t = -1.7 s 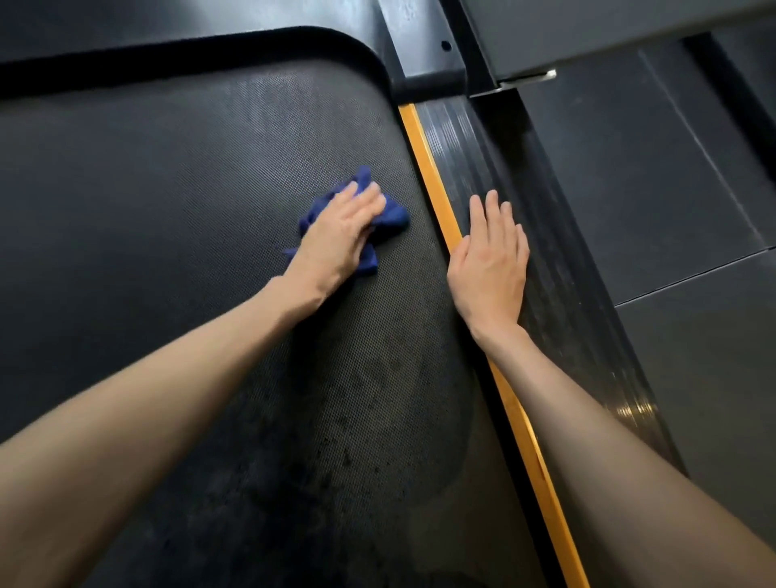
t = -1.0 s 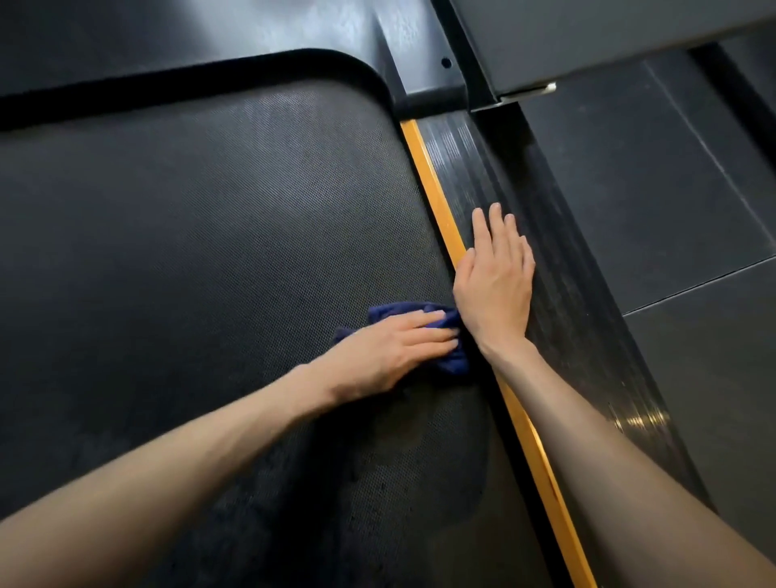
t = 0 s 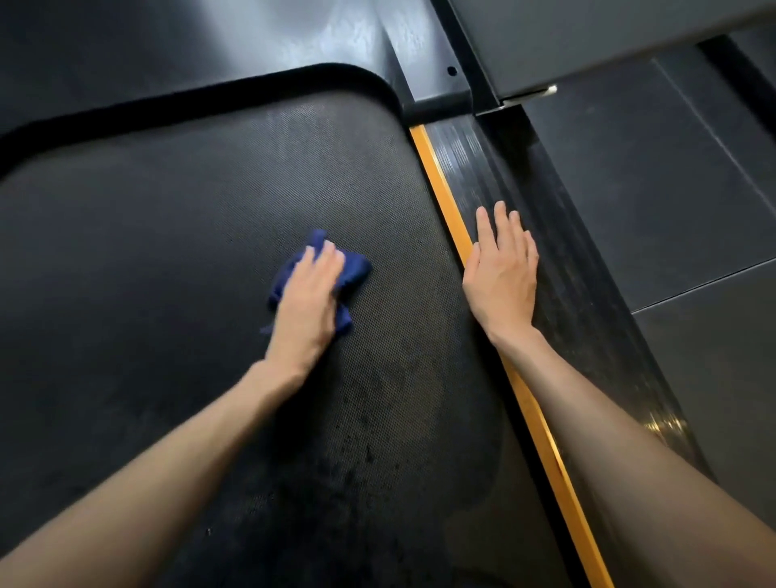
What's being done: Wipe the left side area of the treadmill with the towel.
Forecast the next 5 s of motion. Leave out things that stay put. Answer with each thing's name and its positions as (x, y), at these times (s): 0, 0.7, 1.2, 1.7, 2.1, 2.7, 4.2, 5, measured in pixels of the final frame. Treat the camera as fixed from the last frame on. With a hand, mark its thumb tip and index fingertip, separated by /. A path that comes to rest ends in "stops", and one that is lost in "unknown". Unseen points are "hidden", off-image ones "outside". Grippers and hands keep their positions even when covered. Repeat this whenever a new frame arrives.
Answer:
blue towel: (318, 281) (397, 406) (379, 391) (373, 365) (355, 277) (377, 276) (364, 273) (207, 374)
left hand: (337, 280)/(334, 260) (415, 415)/(432, 396) (395, 414)/(416, 378) (393, 386)/(399, 363) (364, 292)/(373, 256) (393, 285)/(392, 262) (140, 371)/(173, 350) outside
right hand: (478, 241)/(489, 204) (479, 243)/(488, 206) (478, 242)/(489, 206) (477, 242)/(488, 205) (476, 243)/(487, 206) (477, 244)/(488, 206) (325, 277)/(339, 250) (194, 392)/(207, 375)

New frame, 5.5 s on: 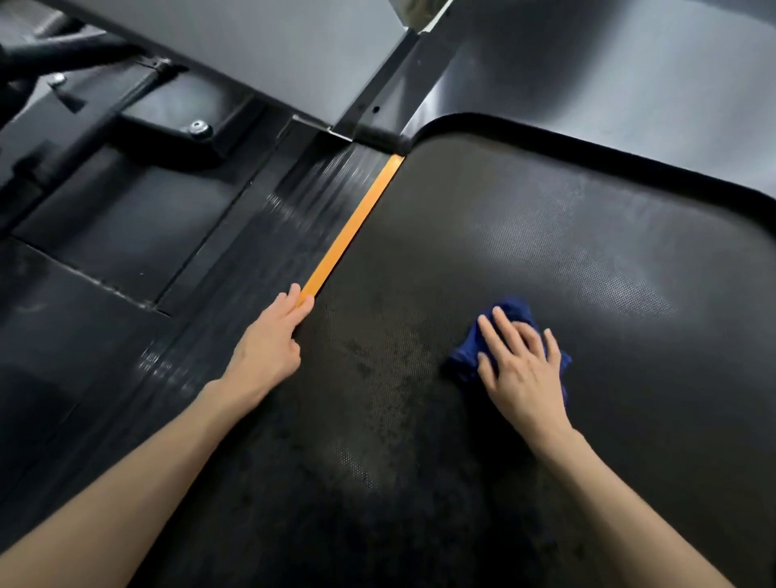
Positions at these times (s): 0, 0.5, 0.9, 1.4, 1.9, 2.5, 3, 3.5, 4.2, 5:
blue towel: (509, 346) (376, 388) (367, 337) (337, 357) (347, 324) (379, 246) (318, 370) (324, 354) (442, 286) (332, 382)
left hand: (290, 333)/(307, 288) (294, 330)/(307, 282) (275, 335)/(301, 277) (275, 339)/(301, 277) (279, 338)/(302, 280) (276, 343)/(302, 280) (254, 347)/(269, 308) (257, 369)/(264, 307) (253, 371)/(262, 306) (265, 356)/(275, 296)
right hand: (484, 355)/(488, 324) (365, 424)/(343, 395) (348, 358)/(338, 338) (317, 370)/(308, 362) (341, 338)/(331, 332) (369, 261)/(368, 246) (317, 390)/(300, 379) (332, 370)/(316, 356) (435, 295)/(437, 278) (334, 419)/(308, 385)

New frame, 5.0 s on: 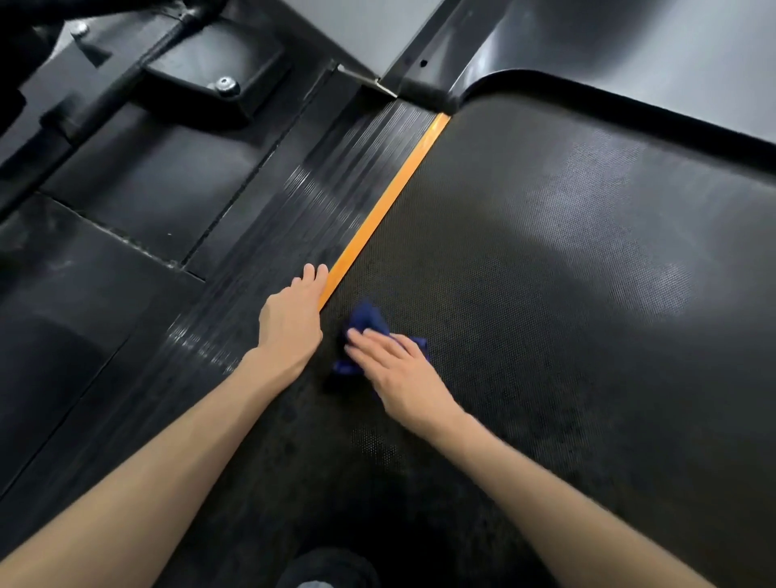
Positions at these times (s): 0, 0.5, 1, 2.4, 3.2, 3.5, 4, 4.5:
blue towel: (373, 342) (395, 363) (382, 366) (440, 294) (353, 335) (409, 244) (427, 269) (491, 262)
right hand: (375, 378)/(350, 344) (406, 391)/(380, 366) (388, 388)/(365, 368) (443, 314)/(429, 294) (362, 352)/(335, 347) (402, 274)/(392, 251) (415, 288)/(410, 268) (473, 262)/(474, 253)

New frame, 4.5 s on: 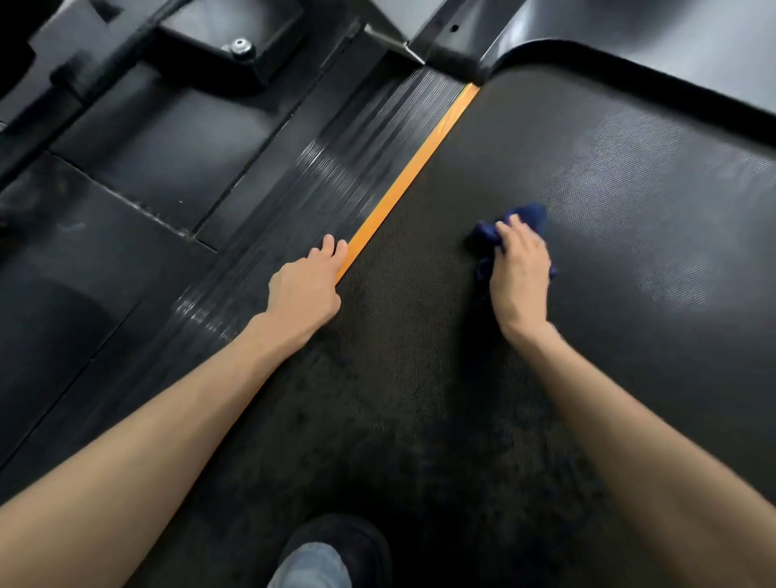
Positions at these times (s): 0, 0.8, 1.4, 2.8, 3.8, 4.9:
blue towel: (514, 242) (367, 365) (401, 357) (415, 238) (534, 272) (430, 414)
left hand: (322, 282)/(338, 229) (320, 302)/(340, 239) (313, 294)/(341, 233) (292, 301)/(322, 251) (300, 311)/(323, 255) (301, 299)/(326, 254)
right hand: (496, 242)/(497, 233) (363, 397)/(351, 374) (407, 382)/(385, 360) (405, 262)/(399, 243) (539, 292)/(530, 268) (430, 438)/(403, 413)

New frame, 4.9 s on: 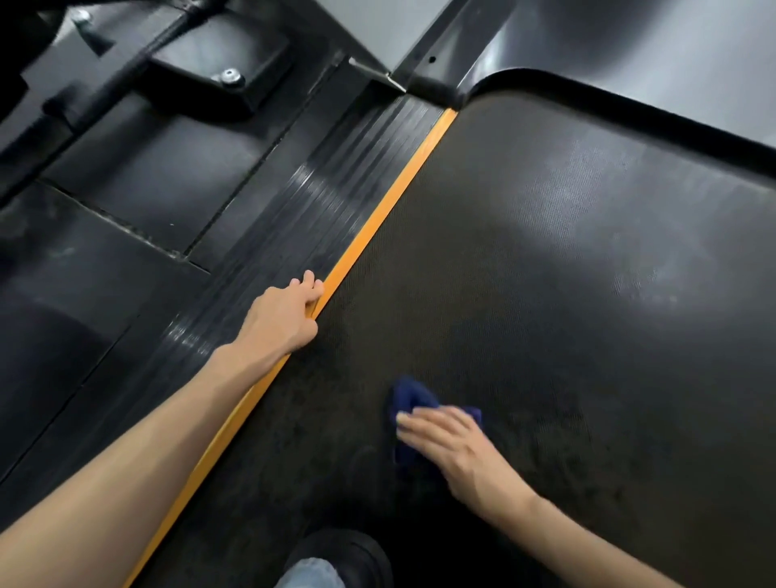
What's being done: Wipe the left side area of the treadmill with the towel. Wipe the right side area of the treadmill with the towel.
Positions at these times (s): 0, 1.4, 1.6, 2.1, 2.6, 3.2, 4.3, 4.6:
blue towel: (424, 421) (395, 273) (420, 244) (403, 264) (324, 409) (423, 378) (642, 402) (666, 396)
left hand: (296, 314)/(318, 269) (288, 320)/(321, 272) (286, 319)/(320, 271) (291, 318)/(322, 270) (294, 318)/(319, 272) (367, 304)/(398, 263) (476, 331)/(520, 284) (533, 371)/(576, 318)
right hand: (425, 444)/(398, 421) (398, 288)/(381, 273) (414, 273)/(400, 238) (407, 278)/(392, 265) (349, 434)/(315, 430) (433, 404)/(405, 381) (622, 427)/(613, 387) (631, 414)/(639, 375)

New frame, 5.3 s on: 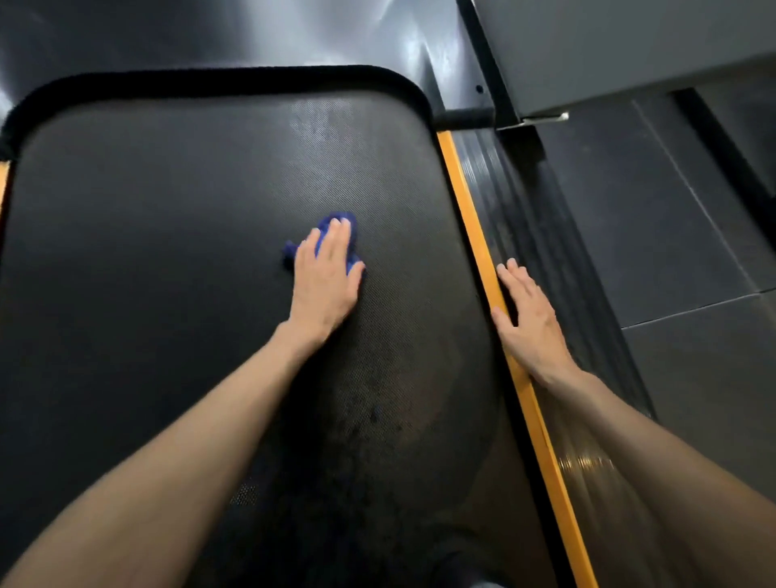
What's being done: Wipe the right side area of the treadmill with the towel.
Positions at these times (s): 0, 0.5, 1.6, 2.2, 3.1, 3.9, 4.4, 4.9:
blue towel: (327, 246) (442, 309) (389, 303) (411, 338) (383, 297) (406, 321) (403, 344) (375, 248)
left hand: (357, 267)/(336, 236) (448, 348)/(462, 327) (412, 324)/(420, 295) (430, 364)/(443, 346) (397, 352)/(428, 319) (423, 354)/(447, 335) (410, 384)/(447, 372) (409, 248)/(408, 227)
right hand: (495, 304)/(502, 260) (511, 300)/(510, 256) (496, 316)/(513, 268) (495, 321)/(514, 277) stops

